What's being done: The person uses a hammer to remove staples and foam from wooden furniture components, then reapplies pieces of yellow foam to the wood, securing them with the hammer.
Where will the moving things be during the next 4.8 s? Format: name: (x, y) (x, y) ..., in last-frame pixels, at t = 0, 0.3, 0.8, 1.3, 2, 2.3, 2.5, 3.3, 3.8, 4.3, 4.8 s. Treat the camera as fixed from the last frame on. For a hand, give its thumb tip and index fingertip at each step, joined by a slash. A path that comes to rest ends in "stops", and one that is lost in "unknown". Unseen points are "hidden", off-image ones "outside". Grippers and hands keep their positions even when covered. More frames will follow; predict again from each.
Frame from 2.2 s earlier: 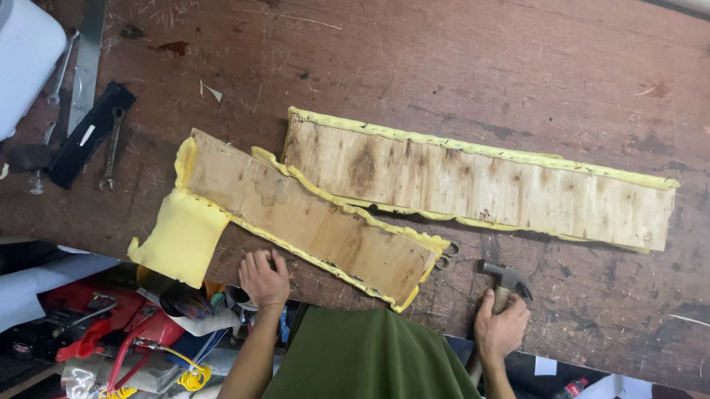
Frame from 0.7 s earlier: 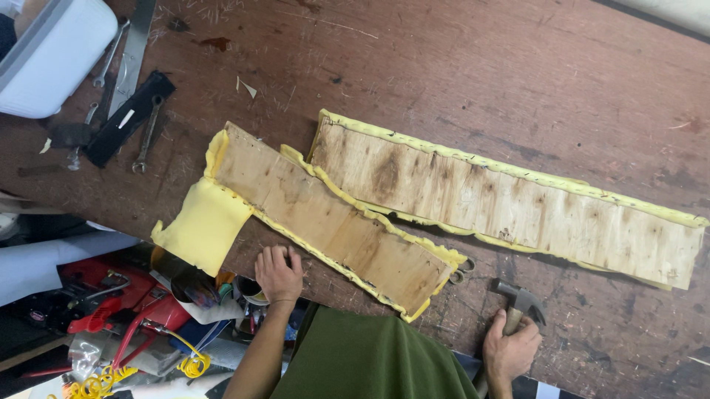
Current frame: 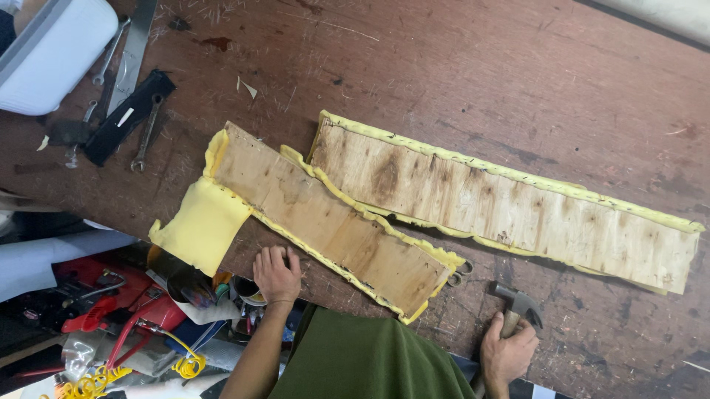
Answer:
left hand: (290, 249)/(284, 256) (290, 250)/(284, 256) (290, 250)/(284, 256) (290, 249)/(284, 256) (289, 249)/(284, 256) (289, 249)/(284, 256) (289, 250)/(284, 257) (293, 246)/(286, 251) (265, 246)/(258, 220) (221, 241)/(222, 220) (220, 220)/(193, 187)
right hand: (498, 314)/(522, 323) (498, 315)/(522, 323) (498, 315)/(521, 324) (498, 315)/(521, 323) (498, 315)/(521, 323) (498, 314)/(521, 323) (498, 314)/(521, 323) (505, 308)/(527, 320) (506, 308)/(531, 320) (498, 310)/(526, 322) (482, 320)/(511, 333)

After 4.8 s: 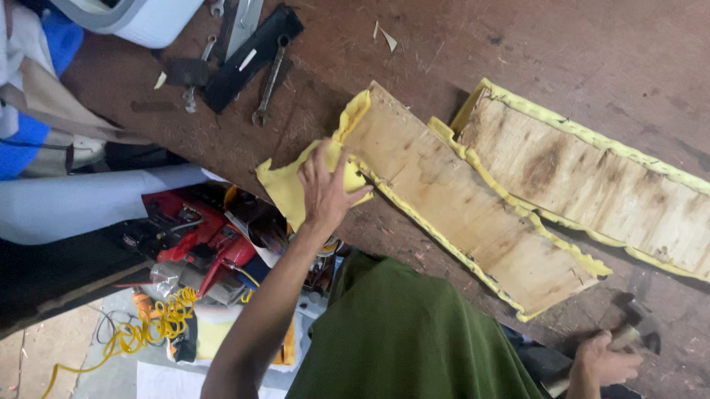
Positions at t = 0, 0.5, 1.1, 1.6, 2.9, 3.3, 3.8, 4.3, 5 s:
short tapered plywood panel with yellow foam flap: (460, 202) (460, 202) (460, 202) (460, 202) (455, 213) (440, 221) (413, 225) (420, 152) (468, 86)
claw hammer with wooden handle: (621, 342) (624, 347) (626, 342) (616, 347) (622, 344) (624, 344) (613, 349) (607, 296) (649, 262)
left hand: (364, 191)/(344, 152) (348, 164)/(339, 147) (347, 155)/(337, 146) (408, 197)/(415, 195) (474, 227)/(470, 221) (457, 244)/(460, 234) (402, 217)/(376, 204) (417, 188)/(411, 169) (474, 207)/(453, 167)
right hand: (605, 330)/(636, 350) (609, 342)/(638, 358) (616, 332)/(642, 351) (605, 334)/(626, 349) (611, 332)/(633, 349) (614, 333)/(635, 350) (600, 343)/(603, 337) (576, 313)/(643, 249) (570, 260)/(611, 238)

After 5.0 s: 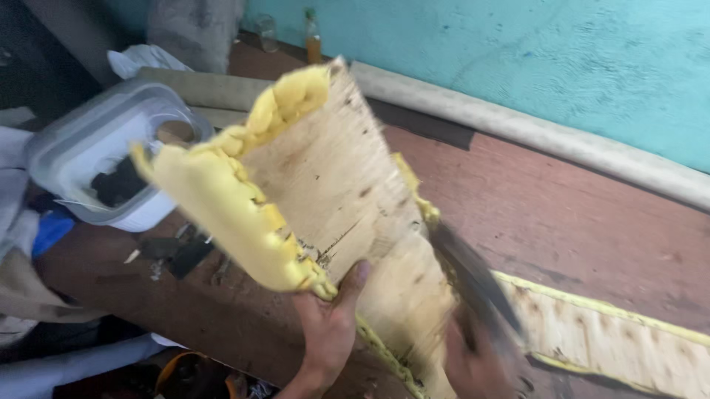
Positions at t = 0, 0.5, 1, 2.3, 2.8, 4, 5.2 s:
short tapered plywood panel with yellow foam flap: (361, 227) (365, 218) (351, 198) (329, 201) (325, 197) (300, 185) (321, 218)
claw hammer with wooden handle: (483, 316) (472, 300) (471, 356) (450, 368) (481, 375) (519, 352) (488, 355)
left hand: (364, 265)/(353, 251) (361, 266)/(347, 270) (342, 235)/(338, 227) (321, 217)/(292, 200) (317, 217)/(296, 207) (297, 222)/(289, 230) (282, 232)/(282, 222)
right hand: (446, 328)/(459, 306) (458, 317)/(480, 295) (445, 364)/(458, 312) (413, 374)/(430, 341) (419, 382)/(435, 348) (446, 382)/(457, 351) (460, 361)/(469, 354)

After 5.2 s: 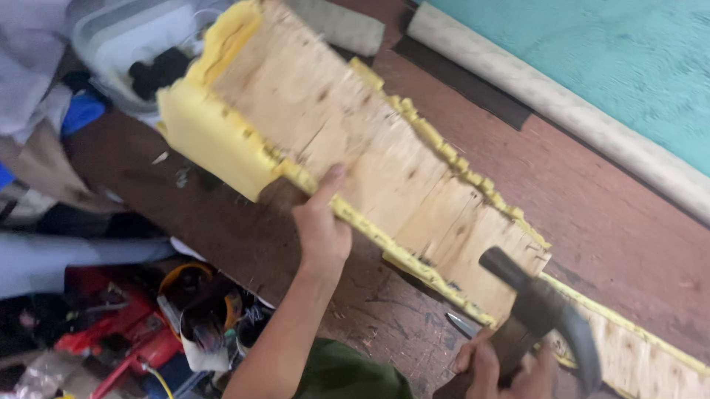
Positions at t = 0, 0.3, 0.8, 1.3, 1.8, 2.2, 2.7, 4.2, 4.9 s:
short tapered plywood panel with yellow foam flap: (372, 172) (397, 181) (488, 190) (504, 198) (500, 229) (515, 176) (512, 135) (482, 166) (483, 173)
claw hammer with wooden handle: (516, 338) (535, 342) (573, 293) (602, 281) (619, 277) (663, 299) (564, 289) (574, 365) (590, 379)
left hand: (339, 172)/(336, 164) (345, 191)/(344, 175) (409, 198)/(418, 192) (436, 232)/(438, 231) (481, 216)/(475, 170) (490, 175)/(499, 158) (502, 165)/(493, 135) (451, 182)/(442, 163) (446, 179)/(438, 164)
right hand: (485, 338)/(495, 334) (492, 323)/(522, 317) (550, 255)/(583, 267) (559, 246)/(606, 254) (570, 253)/(608, 248) (653, 273)/(676, 268) (542, 285)/(547, 273) (520, 339)/(532, 319) (497, 338)/(489, 326)

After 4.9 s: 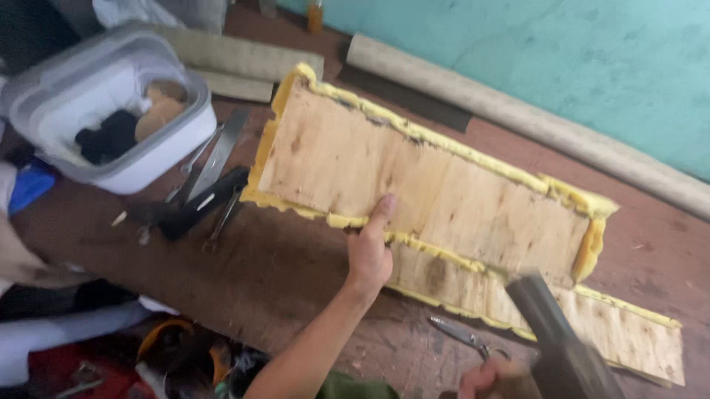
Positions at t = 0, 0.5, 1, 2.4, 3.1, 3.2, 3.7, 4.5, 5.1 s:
short tapered plywood panel with yellow foam flap: (422, 188) (423, 187) (416, 196) (402, 197) (401, 205) (390, 194) (389, 161) (381, 176) (294, 244)
claw hammer with wooden handle: (551, 366) (447, 307) (494, 331) (588, 346) (480, 314) (487, 318) (502, 339) (495, 332) (502, 333)
left hand: (389, 200)/(381, 186) (388, 207)/(380, 195) (383, 199)/(360, 185) (375, 201)/(366, 189) (367, 213)/(347, 196) (358, 208)/(343, 191) (353, 131)/(354, 153) (448, 117)/(426, 103) (431, 215)/(393, 219)
right hand: (464, 344)/(457, 332) (444, 333)/(449, 316) (448, 339)/(457, 321) (452, 344)/(474, 330) (450, 309)/(500, 289) (456, 316)/(507, 296) (470, 343)/(508, 316) (477, 352)/(500, 311) (480, 354)/(512, 319)

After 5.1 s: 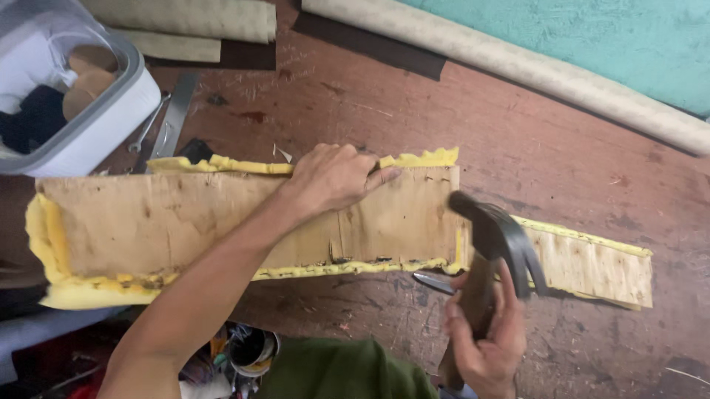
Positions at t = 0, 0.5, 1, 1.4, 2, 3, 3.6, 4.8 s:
short tapered plywood panel with yellow foam flap: (255, 222) (262, 225) (276, 251) (285, 258) (268, 239) (247, 226) (240, 237) (217, 248)
claw hammer with wooden handle: (479, 288) (483, 270) (464, 290) (455, 308) (451, 309) (464, 325) (569, 343) (416, 287)
left hand: (400, 173)/(363, 181) (394, 197)/(357, 208) (377, 242)/(367, 236) (375, 253)/(376, 245) (391, 236)/(368, 243) (374, 226)/(361, 235) (370, 220)/(345, 234) (355, 228)/(330, 246)
right hand: (458, 310)/(489, 273) (476, 292)/(496, 259) (454, 308)/(479, 271) (445, 327)/(467, 291) (434, 318)/(444, 292) (446, 338)/(460, 314) (452, 342)/(461, 317) (419, 319)/(425, 293)

